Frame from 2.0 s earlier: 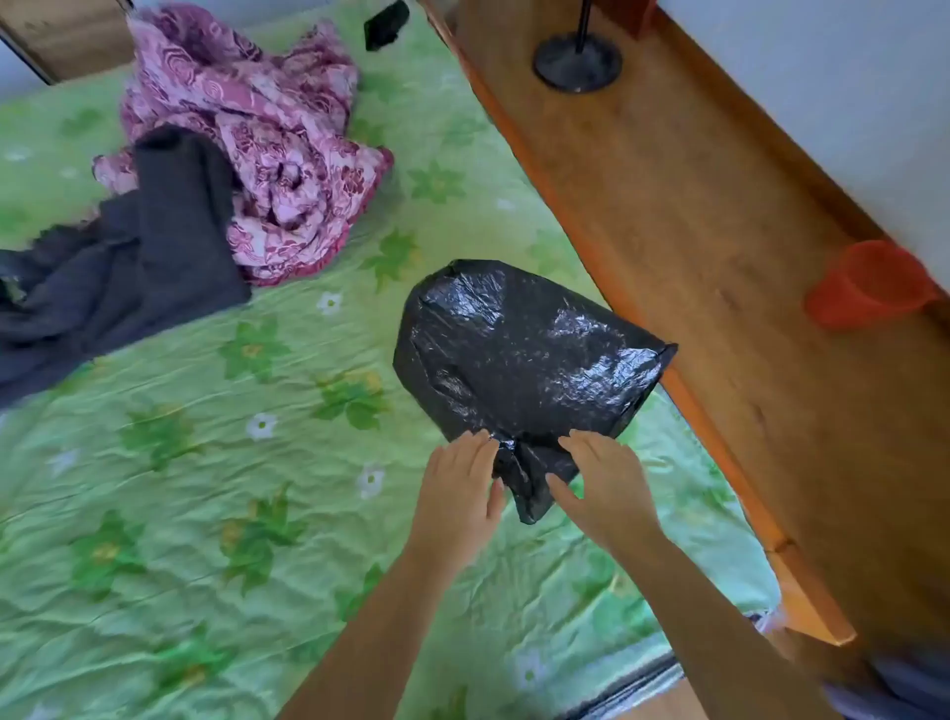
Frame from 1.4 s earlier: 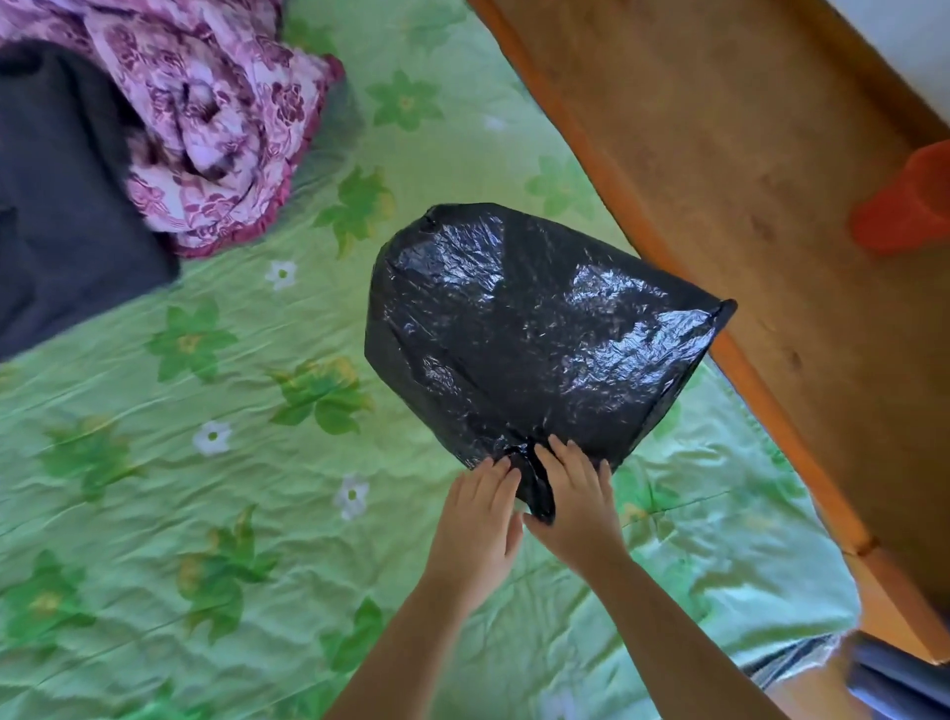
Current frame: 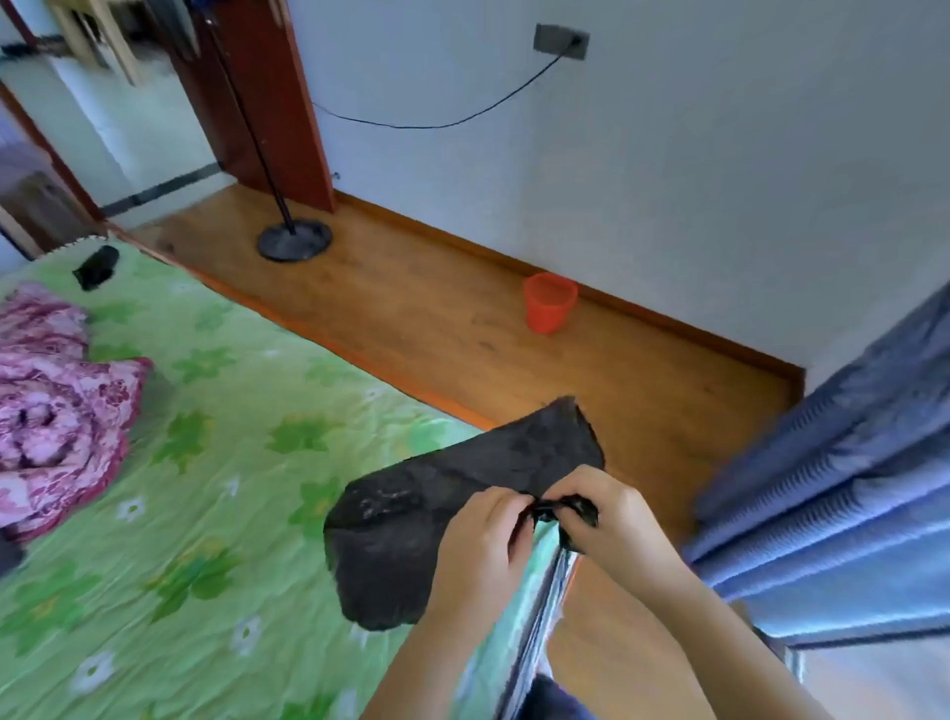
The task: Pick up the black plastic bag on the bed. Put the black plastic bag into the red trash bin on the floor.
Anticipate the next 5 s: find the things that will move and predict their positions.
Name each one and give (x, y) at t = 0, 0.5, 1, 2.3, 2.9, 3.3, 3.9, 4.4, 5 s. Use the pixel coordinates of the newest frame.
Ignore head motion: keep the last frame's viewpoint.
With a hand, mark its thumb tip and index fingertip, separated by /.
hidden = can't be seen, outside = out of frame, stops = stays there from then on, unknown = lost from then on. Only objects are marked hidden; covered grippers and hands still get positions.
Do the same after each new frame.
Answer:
black plastic bag: (430, 520) (666, 512) (771, 390) (653, 199) (602, 220) (575, 257) (567, 275) (571, 289) (562, 299)
left hand: (528, 516)/(532, 503) (747, 456)/(762, 445) (843, 350)/(846, 337) (661, 152)/(672, 144) (600, 176)/(607, 170) (587, 215)/(591, 211) (585, 241)/(586, 240) (581, 264)/(580, 261) (564, 270)/(567, 269)
right hand: (567, 511)/(545, 503) (780, 455)/(772, 441) (861, 337)/(875, 314) (681, 148)/(683, 140) (614, 179)/(615, 170) (598, 219)/(597, 214) (599, 240)/(597, 236) (618, 258)/(615, 254) (581, 272)/(587, 257)

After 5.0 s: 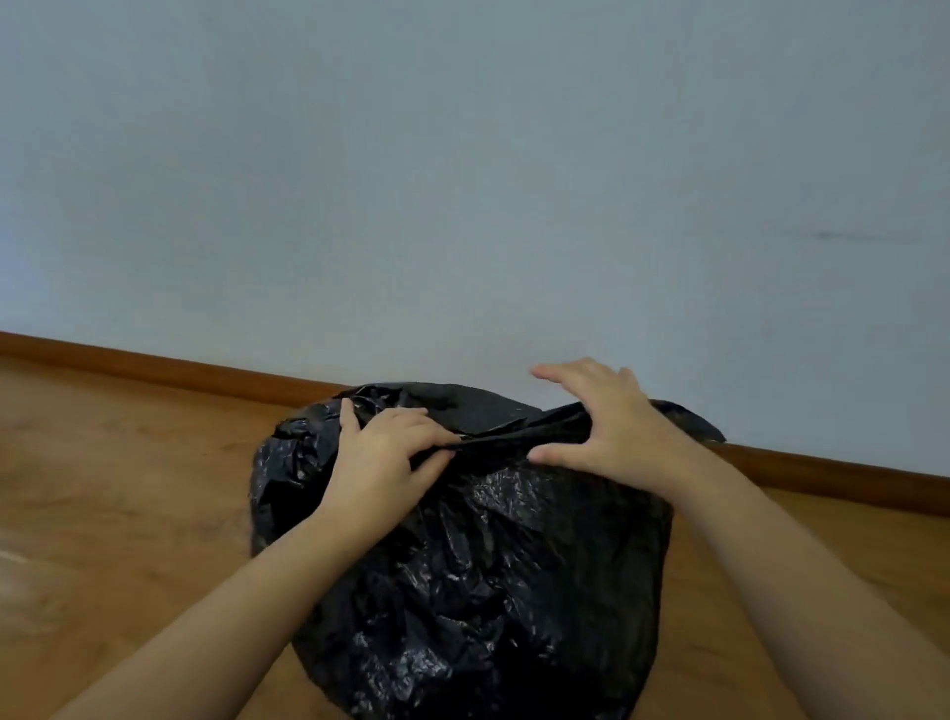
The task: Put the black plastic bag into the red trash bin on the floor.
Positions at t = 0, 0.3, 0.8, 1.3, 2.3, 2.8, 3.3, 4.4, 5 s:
black plastic bag: (475, 557) (462, 573) (507, 583) (481, 570) (483, 579) (487, 599) (499, 586) (476, 604) (443, 568)
left hand: (445, 446)/(455, 439) (443, 476)/(449, 419) (441, 547)/(463, 511) (418, 534)/(431, 502) (383, 554)/(390, 490) (417, 549)/(424, 496) (355, 580)/(359, 507) (431, 550)/(441, 553) (310, 484)/(308, 470)
right hand: (527, 447)/(527, 367) (514, 470)/(490, 466) (587, 483)/(554, 491) (508, 512)/(492, 434) (410, 554)/(403, 510) (454, 572)/(431, 484) (391, 590)/(388, 513) (534, 579)/(504, 484) (449, 534)/(440, 505)

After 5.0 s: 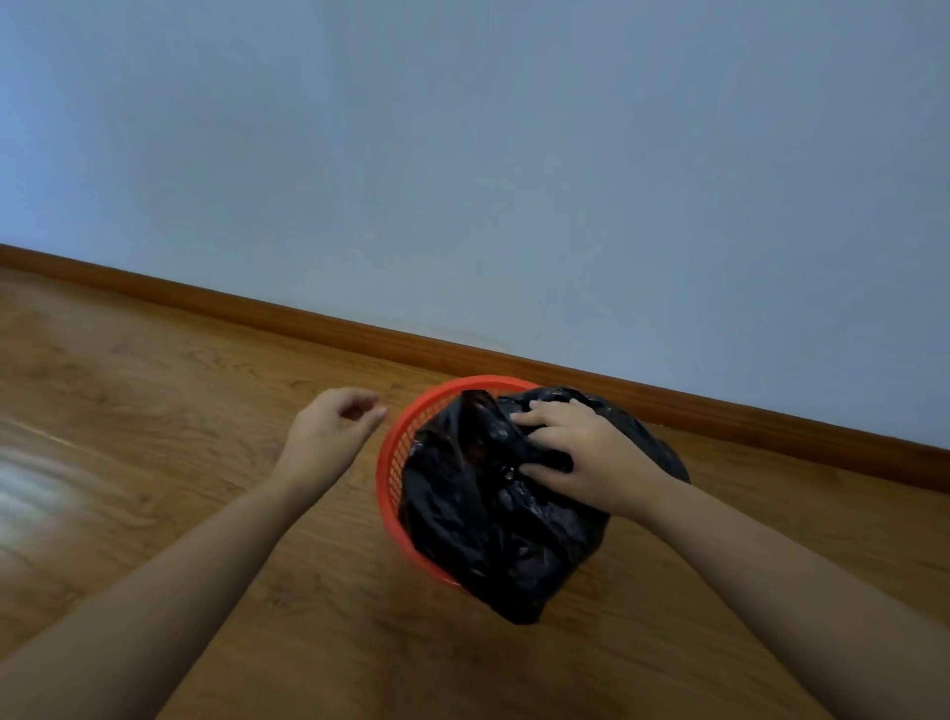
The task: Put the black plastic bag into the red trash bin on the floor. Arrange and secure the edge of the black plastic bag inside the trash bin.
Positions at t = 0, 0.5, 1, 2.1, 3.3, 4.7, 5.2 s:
black plastic bag: (512, 497) (515, 491) (500, 479) (479, 479) (501, 480) (473, 458) (466, 434)
red plastic trash bin: (460, 475) (460, 475) (460, 475) (460, 475) (460, 475) (484, 513) (477, 495)
left hand: (387, 409)/(384, 397) (469, 477)/(467, 413) (421, 439)/(405, 393) (347, 449)/(343, 416) (421, 410)/(430, 387) (380, 436)/(375, 431) (391, 432)/(362, 422)
right hand: (520, 466)/(510, 440) (487, 412)/(479, 386) (516, 461)/(497, 406) (509, 408)/(488, 339) (490, 417)/(477, 372) (546, 437)/(550, 389) (501, 490)/(493, 477)

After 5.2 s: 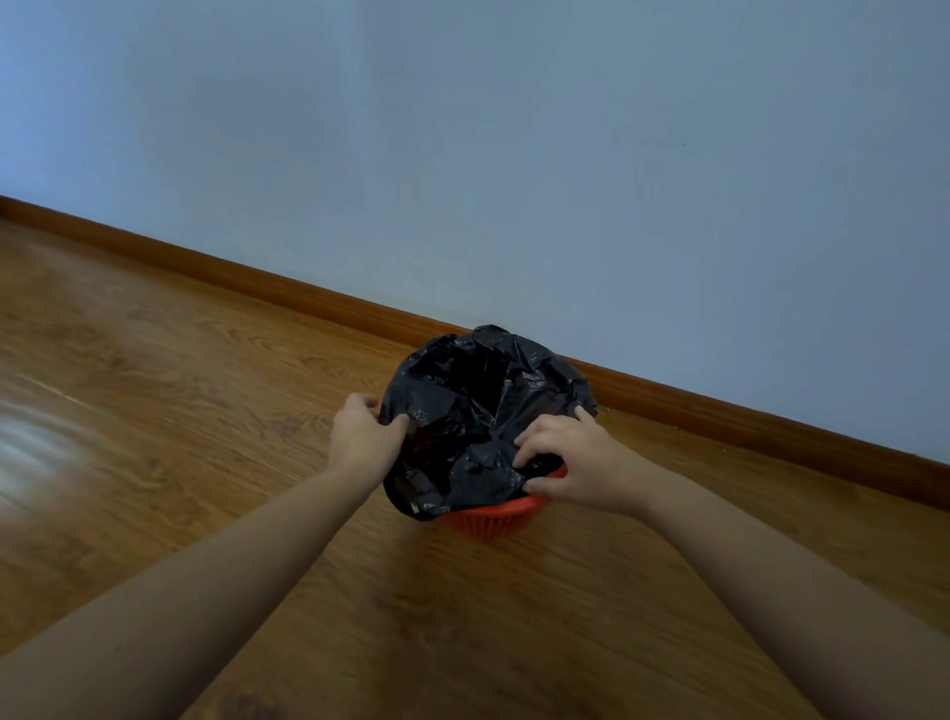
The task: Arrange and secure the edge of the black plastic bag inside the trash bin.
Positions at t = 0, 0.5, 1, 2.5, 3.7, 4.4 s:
black plastic bag: (482, 420) (495, 417) (495, 417) (515, 427) (548, 443) (500, 489)
left hand: (406, 412)/(377, 400) (514, 474)/(510, 454) (505, 516)/(505, 504) (425, 449)/(415, 447) (445, 411)/(446, 377) (431, 387)/(449, 345)
right hand: (516, 479)/(508, 465) (555, 504)/(554, 507) (556, 475)/(559, 462) (487, 526)/(486, 501) (432, 560)/(449, 472) (508, 562)/(491, 493)

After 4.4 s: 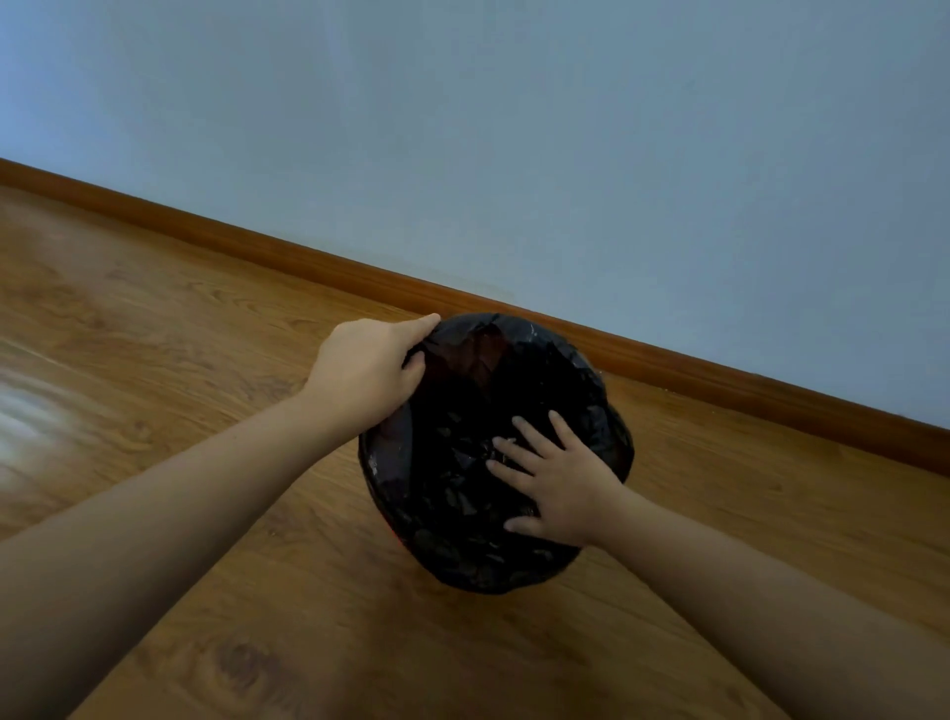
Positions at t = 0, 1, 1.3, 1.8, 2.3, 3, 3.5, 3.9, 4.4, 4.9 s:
black plastic bag: (490, 445) (471, 513) (489, 528) (527, 484) (514, 495) (537, 465) (536, 459) (524, 426) (514, 459) (523, 429)
red plastic trash bin: hidden (455, 525) (460, 539) (464, 527) (468, 514) (481, 493) (476, 490) (480, 468) (463, 480) (476, 464)
left hand: (420, 342)/(438, 299) (447, 356)/(481, 330) (473, 360)/(509, 333) (465, 333)/(498, 299) (464, 331)/(500, 292) (457, 299)/(487, 257) (453, 303)/(480, 263) (442, 293)/(467, 254) (446, 303)/(473, 272) (432, 303)/(455, 267)
right hand: (498, 517)/(482, 452) (468, 534)/(438, 469) (482, 514)/(458, 449) (430, 509)/(442, 439) (442, 523)/(443, 448) (433, 485)/(458, 417) (442, 510)/(460, 437) (480, 473)/(498, 397) (456, 504)/(444, 444) (487, 478)/(499, 407)

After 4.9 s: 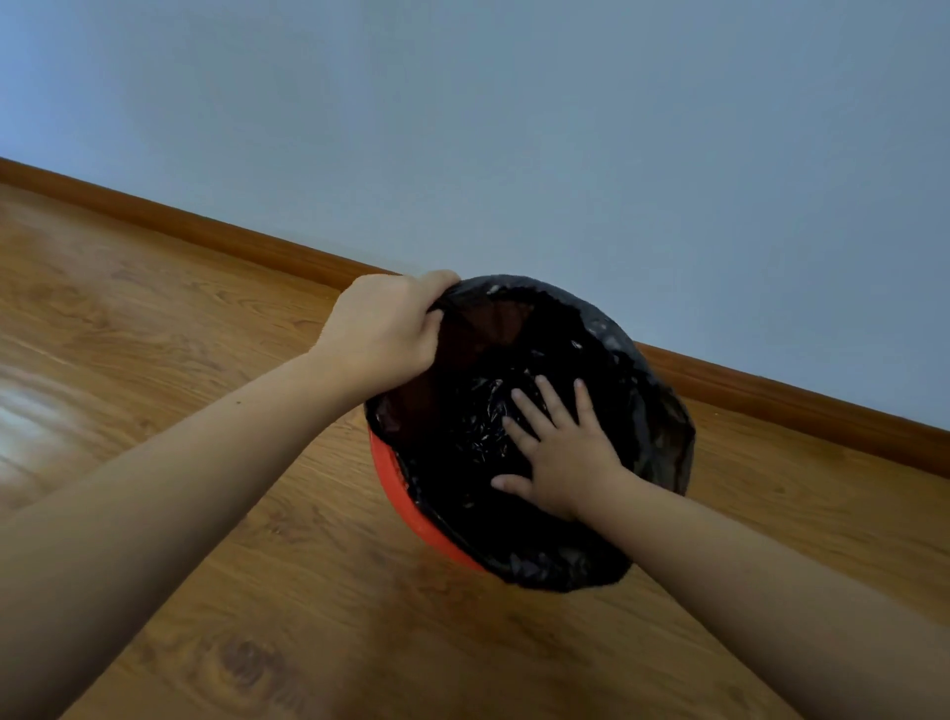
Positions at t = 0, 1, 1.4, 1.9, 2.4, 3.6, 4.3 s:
black plastic bag: (527, 428) (489, 358) stops
red plastic trash bin: (482, 460) (484, 423) (479, 438) stops
left hand: (439, 302)/(461, 267) (398, 365)/(371, 358) (478, 410)/(474, 380) (464, 450)/(463, 446) (477, 450)/(471, 437) (429, 429)/(457, 416) (470, 443)/(480, 434)
right hand: (491, 476)/(503, 407) (517, 443)/(503, 424) (516, 436)/(510, 434) (532, 457)/(528, 455) (519, 435)/(520, 430) (525, 432)/(535, 421) (498, 447)/(500, 435)

